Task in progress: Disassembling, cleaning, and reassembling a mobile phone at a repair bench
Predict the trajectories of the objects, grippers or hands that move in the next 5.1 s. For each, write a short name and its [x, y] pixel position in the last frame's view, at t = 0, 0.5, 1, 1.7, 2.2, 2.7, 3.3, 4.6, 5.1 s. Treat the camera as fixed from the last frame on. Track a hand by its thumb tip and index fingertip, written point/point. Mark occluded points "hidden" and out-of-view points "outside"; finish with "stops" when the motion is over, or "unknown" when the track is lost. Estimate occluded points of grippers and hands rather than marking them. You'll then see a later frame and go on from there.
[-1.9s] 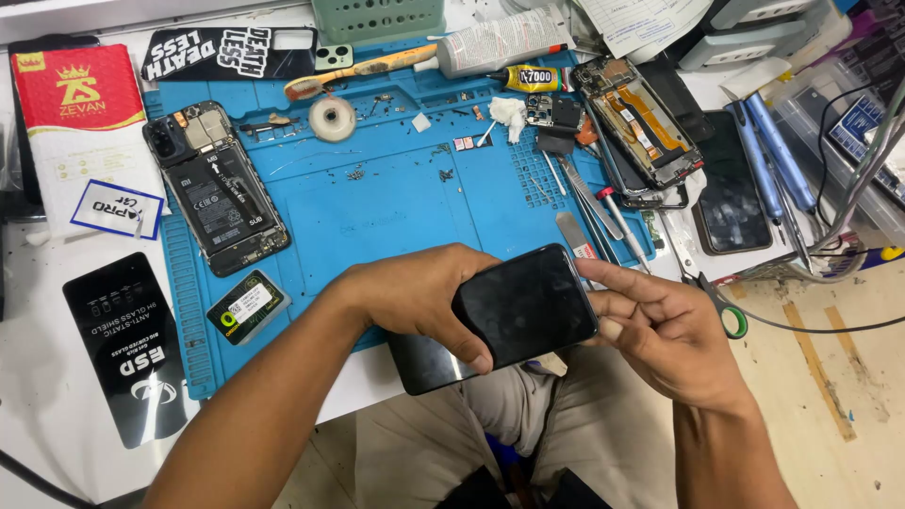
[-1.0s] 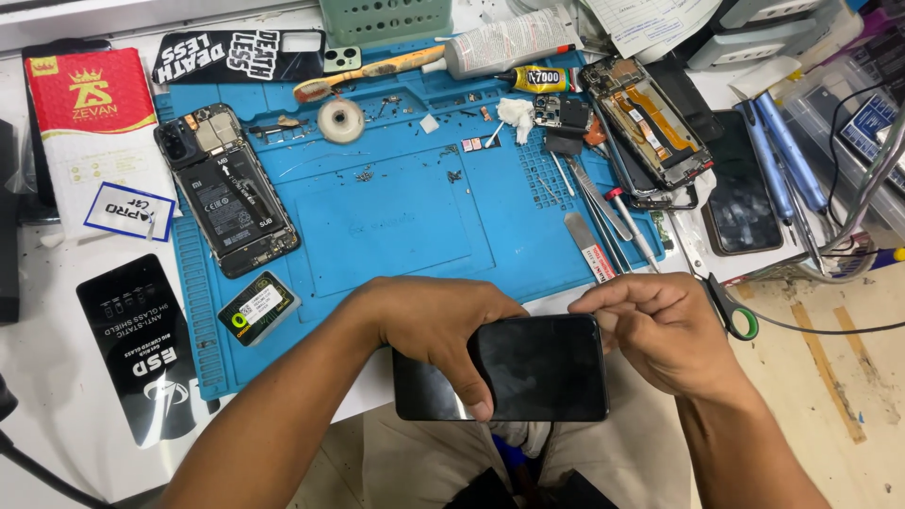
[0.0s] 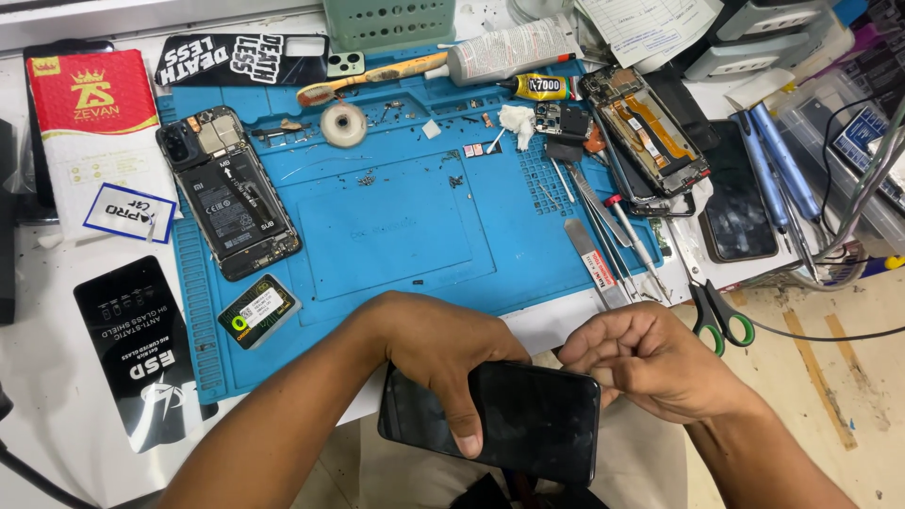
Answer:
black smartphone with white and yellow battery: [492, 417] [494, 424] [494, 437] [490, 451] [490, 436] [576, 219] [498, 194] [546, 195] [532, 200]
left hand: [470, 451]/[502, 411] [470, 455]/[513, 422] [469, 467]/[502, 433] [456, 483]/[486, 444] [466, 464]/[496, 431] [521, 229]/[489, 171] [530, 260]/[503, 171] [537, 315]/[495, 160] [542, 296]/[527, 174]
right hand: [605, 381]/[565, 356] [598, 392]/[555, 361] [591, 411]/[558, 376] [594, 442]/[543, 397] [571, 433]/[527, 380] [614, 301]/[640, 240] [534, 309]/[538, 231] [565, 274]/[583, 207] [559, 257]/[564, 217]

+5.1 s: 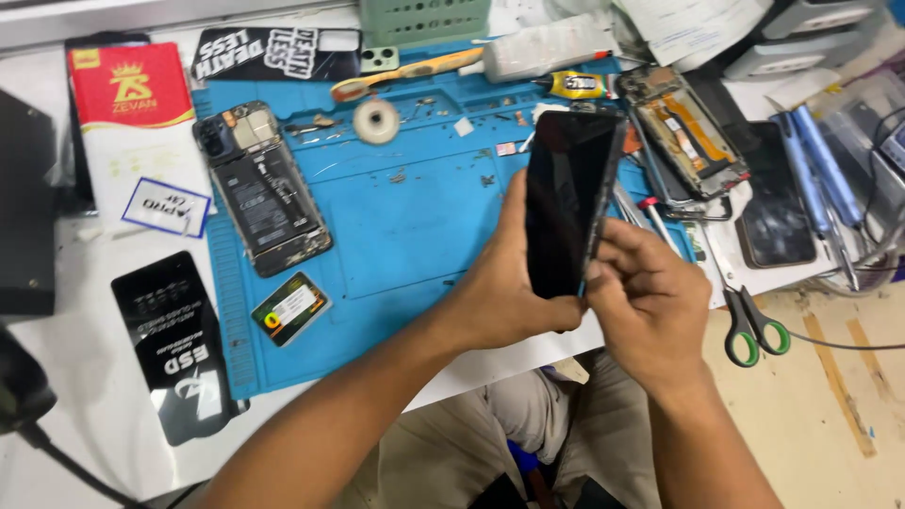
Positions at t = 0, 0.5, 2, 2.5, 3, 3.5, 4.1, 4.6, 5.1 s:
black smartphone with white and yellow battery: [570, 202] [567, 216] [600, 267] [604, 265] [620, 256] [521, 215] [539, 226] [548, 230] [570, 256]
black plastic phone midframe: hidden [592, 234] [623, 280] [633, 284] [661, 282] [550, 216] [561, 226] [556, 224] [583, 247]
left hand: [581, 300]/[566, 176] [596, 286]/[561, 178] [589, 336]/[584, 213] [615, 332]/[601, 205] [589, 342]/[630, 206] [532, 279]/[553, 189] [520, 249]/[580, 194] [509, 207]/[586, 213] [523, 236]/[573, 250]
right hand: [593, 261]/[599, 220] [594, 271]/[603, 227] [669, 219]/[652, 165] [694, 226]/[654, 177] [713, 209]/[682, 190] [542, 333]/[568, 238] [520, 335]/[588, 250] [491, 351]/[593, 256] [645, 269]/[701, 227]

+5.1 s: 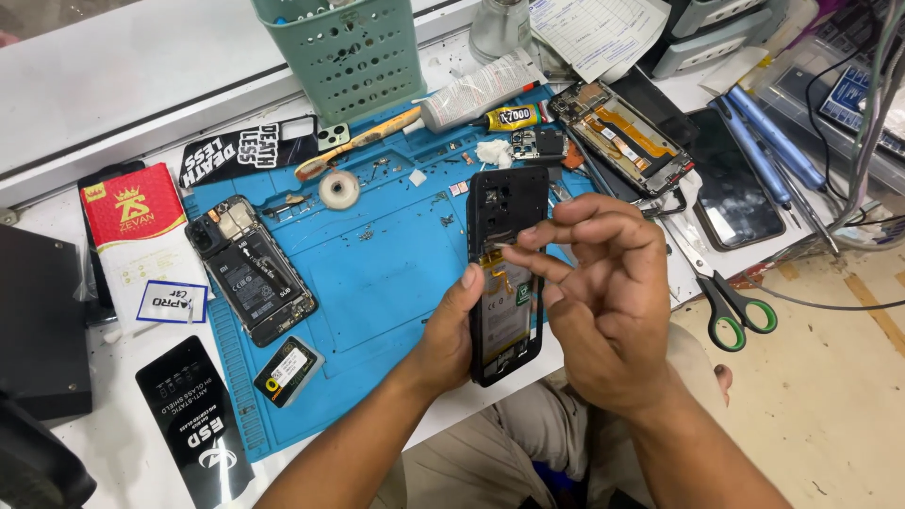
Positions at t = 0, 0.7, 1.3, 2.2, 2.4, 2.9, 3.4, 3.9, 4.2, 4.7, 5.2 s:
black smartphone with white and yellow battery: [505, 280] [502, 275] [516, 287] [446, 252] [429, 249] [488, 278] [497, 285] [505, 294] [504, 294] [516, 302] [518, 317]
black plastic phone midframe: [509, 271] [505, 270] [520, 280] [560, 212] [546, 217] [508, 199] stops
left hand: [470, 267]/[526, 270] [482, 267]/[535, 251] [495, 278]/[534, 302] [414, 238]/[474, 204] [382, 241]/[472, 196] [441, 265]/[531, 254] [464, 273]/[540, 269] [471, 279]/[551, 279] [466, 276]/[552, 272] [481, 288]/[568, 276] [499, 298]/[574, 281]
right hand: [556, 284]/[582, 241] [556, 292]/[582, 244] [568, 277]/[593, 223] [556, 299]/[603, 227] [552, 290]/[587, 219] [587, 250]/[595, 215] [585, 250]/[575, 216] [552, 260]/[580, 215] [555, 260]/[586, 214] [586, 240]/[616, 210] [550, 244]/[560, 240]

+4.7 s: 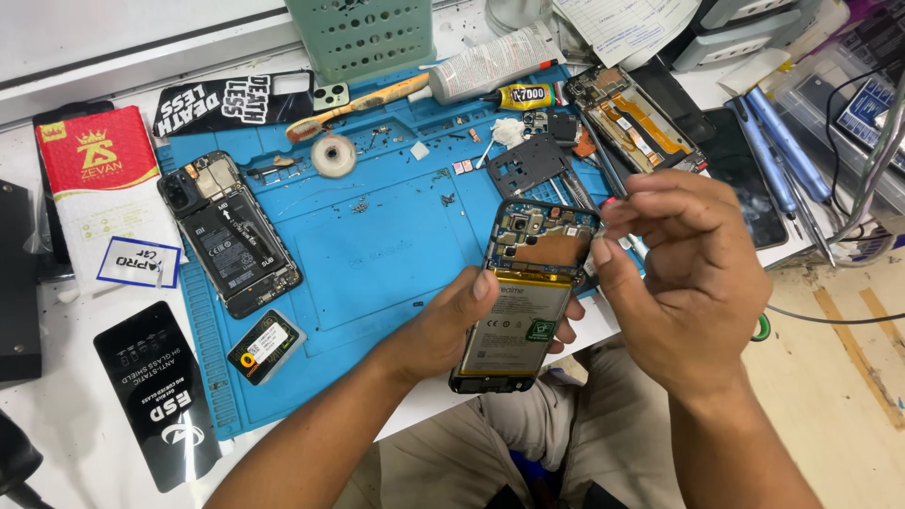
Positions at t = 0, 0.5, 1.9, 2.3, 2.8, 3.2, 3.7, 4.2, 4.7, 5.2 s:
black smartphone with white and yellow battery: [523, 296] [522, 311] [522, 323] [519, 321] [519, 320] [448, 308] stops
tiny black phone component: hidden hidden hidden hidden hidden [602, 236] [575, 270] [611, 277] [615, 279] [561, 264]
left hand: [490, 278]/[577, 272] [508, 290]/[582, 277] [516, 277]/[574, 306] [519, 272]/[575, 276] [519, 273]/[578, 268] [458, 311]/[463, 311] [463, 322]/[444, 279] [473, 345]/[453, 266] [474, 347]/[449, 270] [476, 344]/[443, 277]
right hand: [604, 235]/[644, 206] [568, 236]/[580, 233] [559, 236]/[570, 239] [559, 238]/[571, 233] [573, 236]/[585, 231] [620, 226]/[621, 236] [600, 266]/[595, 274] [633, 269]/[632, 273] [633, 274]/[632, 277] [581, 256]/[581, 264]

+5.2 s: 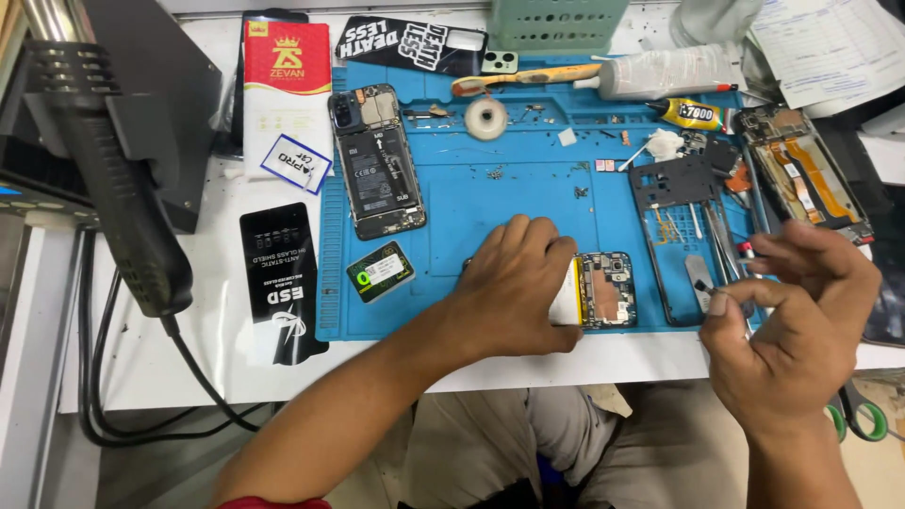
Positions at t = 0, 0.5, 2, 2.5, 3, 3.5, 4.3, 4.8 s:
tiny black phone component: [704, 288] [403, 220] hidden hidden hidden hidden hidden hidden
white drawer: hidden hidden hidden [334, 390] [286, 435] [302, 435] stops
left hand: [573, 339]/[562, 264] [576, 317]/[570, 259] [568, 352]/[555, 278] [363, 430]/[335, 393] outside [206, 451]/[221, 445] [264, 441]/[253, 446] [286, 436]/[282, 440]
right hand: [731, 287]/[727, 295] [422, 263]/[428, 275] [573, 306]/[577, 293] [527, 485]/[525, 469] outside/[508, 503] [534, 486]/[529, 475] [536, 479]/[532, 472] [529, 479]/[527, 471]

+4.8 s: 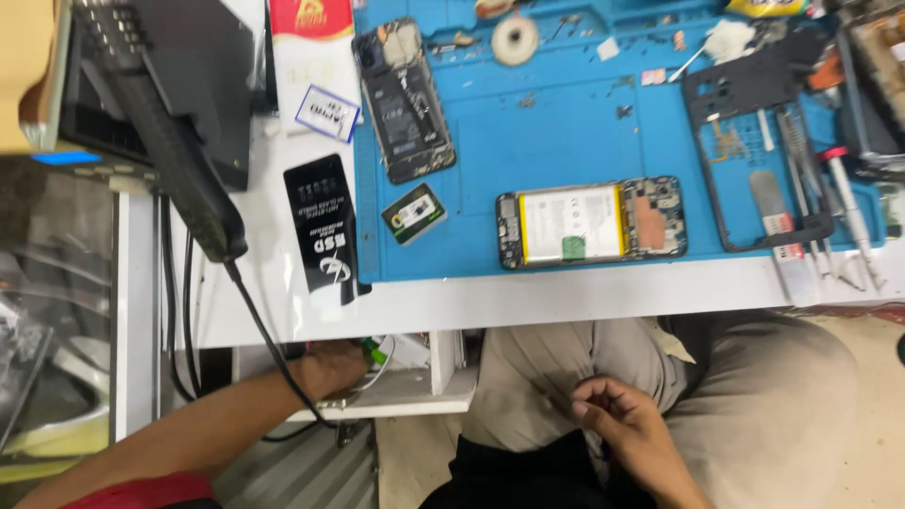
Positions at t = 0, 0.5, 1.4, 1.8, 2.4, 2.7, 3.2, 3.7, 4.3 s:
white drawer: [371, 376] [371, 376] [371, 376] [371, 376] [371, 376] [371, 376] [371, 376] [371, 376] [344, 371]
white cotton swab: hidden hidden hidden hidden hidden hidden [262, 420] [467, 412] [574, 405]
left hand: [352, 374]/[349, 378] [342, 366]/[327, 369] [342, 367]/[336, 369] [336, 362]/[331, 366] [337, 357]/[348, 350] [304, 378]/[297, 373] [213, 440]/[221, 446] [417, 405]/[424, 417] [448, 444]/[431, 434]
right hand: [577, 407]/[574, 400] [581, 401]/[579, 398] [576, 401]/[577, 400] [576, 401]/[577, 399] [580, 401]/[580, 401] [580, 413]/[576, 408] [490, 453]/[482, 444] [491, 420]/[486, 408] [586, 400]/[573, 403]

